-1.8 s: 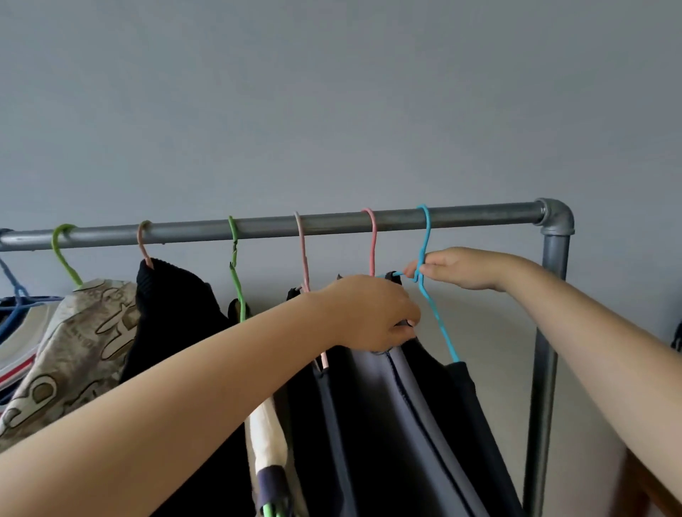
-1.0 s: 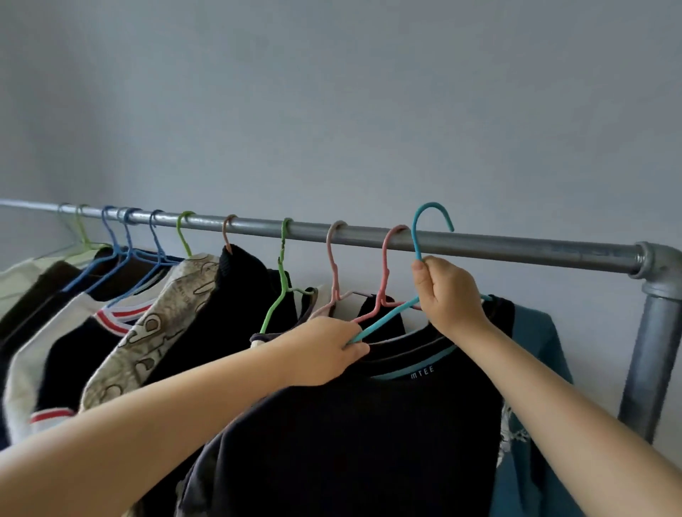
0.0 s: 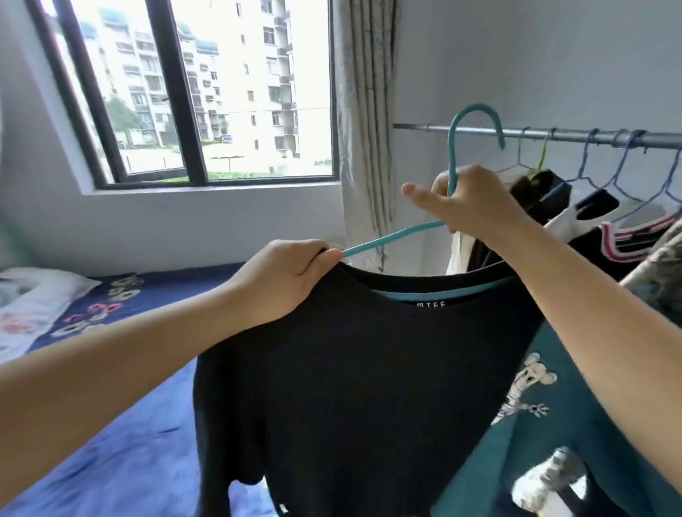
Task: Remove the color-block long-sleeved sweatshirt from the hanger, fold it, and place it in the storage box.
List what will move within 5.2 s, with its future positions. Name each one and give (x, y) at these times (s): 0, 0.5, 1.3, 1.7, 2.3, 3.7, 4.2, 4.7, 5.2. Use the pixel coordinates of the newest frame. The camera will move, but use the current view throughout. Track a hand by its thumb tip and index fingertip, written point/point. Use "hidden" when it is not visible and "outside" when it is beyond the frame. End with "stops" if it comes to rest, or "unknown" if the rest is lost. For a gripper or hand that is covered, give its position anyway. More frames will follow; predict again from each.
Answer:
black and teal color-block sweatshirt: (405, 410) (246, 324) (221, 282) (234, 293) (246, 339) (254, 350) (206, 321) (95, 309) (41, 393)
turquoise clothes hanger: (442, 225) (304, 218) (285, 226) (292, 230) (323, 255) (374, 417) stops
left hand: (341, 242)/(330, 273) (212, 216)/(192, 231) (200, 193)/(196, 196) (181, 204)/(178, 217) (228, 253)/(223, 262) (223, 267)/(230, 284) (127, 264)/(129, 265) (33, 228)/(48, 228) outside
right hand: (401, 181)/(436, 211) (276, 192)/(279, 207) (233, 207)/(247, 208) (269, 221)/(274, 227) (320, 236)/(314, 232) (285, 324)/(282, 324) (235, 257)/(232, 257) (136, 255)/(152, 253) (80, 303)/(146, 311)

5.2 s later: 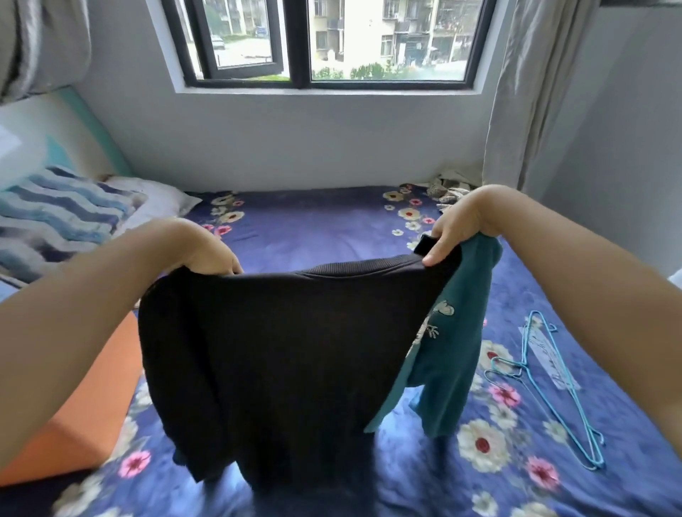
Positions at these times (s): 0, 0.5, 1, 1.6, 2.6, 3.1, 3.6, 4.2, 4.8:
black and teal color-block sweatshirt: (314, 368) (330, 330) (329, 315) (330, 348) (320, 341) (315, 351) (314, 356) (319, 361) (318, 363)
left hand: (228, 290)/(237, 299) (272, 239)/(259, 250) (277, 262)/(263, 262) (309, 331)/(302, 318) (268, 434)/(285, 405) (228, 463)/(238, 445) (237, 465)/(246, 469) (253, 481)/(251, 486) (334, 377)/(338, 377)
right hand: (433, 273)/(433, 273) (407, 251)/(404, 248) (374, 258)/(379, 259) (349, 331)/(353, 317) (386, 421)/(368, 401) (398, 451)/(373, 419) (400, 451)/(389, 452) (385, 476)/(392, 471) (400, 383)/(408, 363)

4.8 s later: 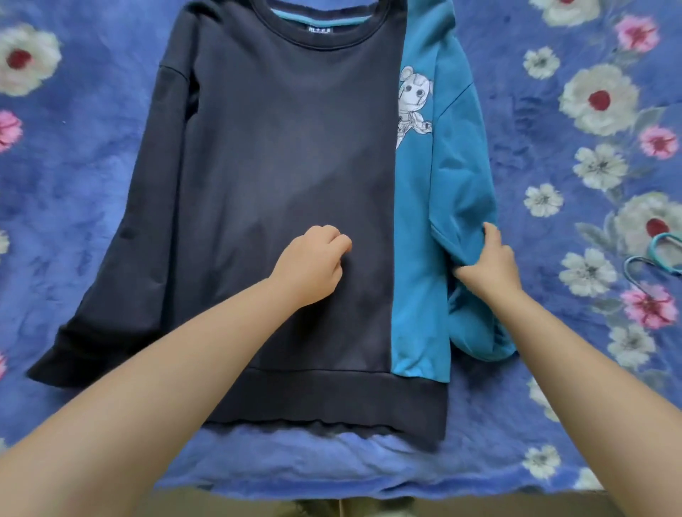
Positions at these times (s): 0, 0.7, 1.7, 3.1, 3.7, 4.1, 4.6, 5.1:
black and teal color-block sweatshirt: (304, 208) (322, 179) (319, 188) (320, 181) (327, 192) (331, 186) (329, 173) (332, 179)
left hand: (329, 254)/(339, 249) (419, 189)/(410, 138) (227, 145)/(236, 153) (185, 87)/(178, 101) (326, 131)/(314, 124) (334, 128)/(313, 115) (332, 127)/(310, 109) (334, 124)/(315, 100)
right hand: (457, 267)/(480, 228) (619, 186)/(636, 151) (425, 54)/(415, 54) (492, 59)/(483, 65) (501, 99)/(503, 82) (503, 113)/(514, 110) (508, 34)/(489, 53) (516, 49)/(515, 47)

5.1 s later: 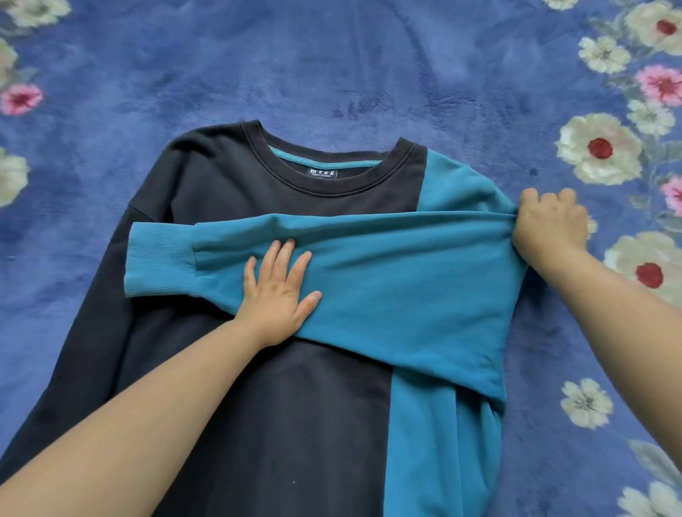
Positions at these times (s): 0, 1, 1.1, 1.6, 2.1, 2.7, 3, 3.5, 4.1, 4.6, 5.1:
black and teal color-block sweatshirt: (314, 341) (313, 358) (307, 357) (294, 363) (293, 386) (285, 456) (275, 479) (293, 447) (269, 444) (271, 422) (248, 466)
left hand: (317, 293)/(305, 242) (263, 331)/(248, 293) (261, 358)/(241, 315) (323, 442)/(315, 370) outside outside outside outside outside outside outside
right hand: (539, 211)/(538, 204) (473, 321)/(516, 308) (475, 348)/(504, 352) (506, 417)/(503, 432) outside outside outside outside outside outside outside

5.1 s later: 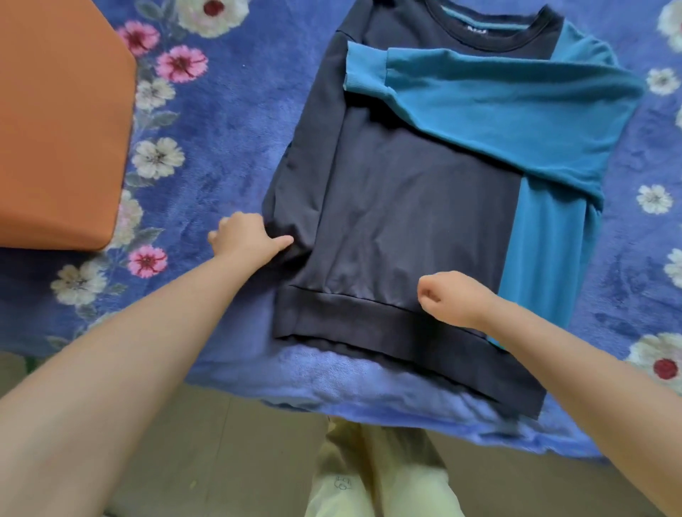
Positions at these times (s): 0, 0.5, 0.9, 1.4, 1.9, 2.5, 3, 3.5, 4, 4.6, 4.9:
black and teal color-block sweatshirt: (442, 187) (446, 176) (488, 126) (453, 167) (456, 158) (454, 136) (452, 150) (445, 149) (397, 126) (405, 126) (423, 148)
left hand: (284, 235)/(255, 224) (144, 30)/(155, 58) outside/(518, 38) (385, 85)/(372, 62) (365, 36)/(365, 46) outside (340, 108)/(355, 105) (325, 141)/(312, 124) (305, 137)/(313, 126) (288, 130)/(295, 127) (297, 139)/(279, 119)
right hand: (423, 291)/(427, 300) (456, 233)/(451, 242) (581, 155)/(576, 157) (528, 181)/(545, 158) (543, 174)/(552, 185) (585, 112)/(575, 107) (599, 113)/(584, 120) (469, 51)/(476, 54) outside (359, 18)/(356, 16) (407, 151)/(400, 140)

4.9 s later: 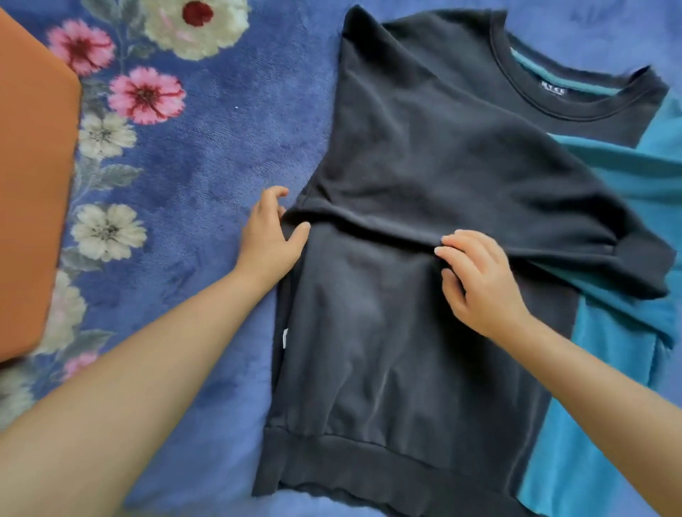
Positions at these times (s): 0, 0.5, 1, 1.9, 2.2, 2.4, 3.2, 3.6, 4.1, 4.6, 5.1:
black and teal color-block sweatshirt: (469, 261) (480, 290) (483, 351) (485, 334) (502, 332) (505, 372) (521, 402) (547, 365) (523, 297) (500, 284) (479, 291)
left hand: (305, 222)/(284, 189) (296, 484)/(287, 381) (261, 496)/(268, 488) (297, 457)/(287, 454) (323, 422)/(352, 396) (317, 478)/(315, 481) (326, 408)/(328, 410) (412, 199)/(418, 202) (410, 116)/(422, 119) (417, 94)/(415, 95) (409, 106)/(404, 91)
right hand: (448, 262)/(441, 246) (423, 512)/(401, 458) outside outside (587, 514)/(556, 445) outside (614, 515)/outside outside outside outside (665, 233)/(667, 222)

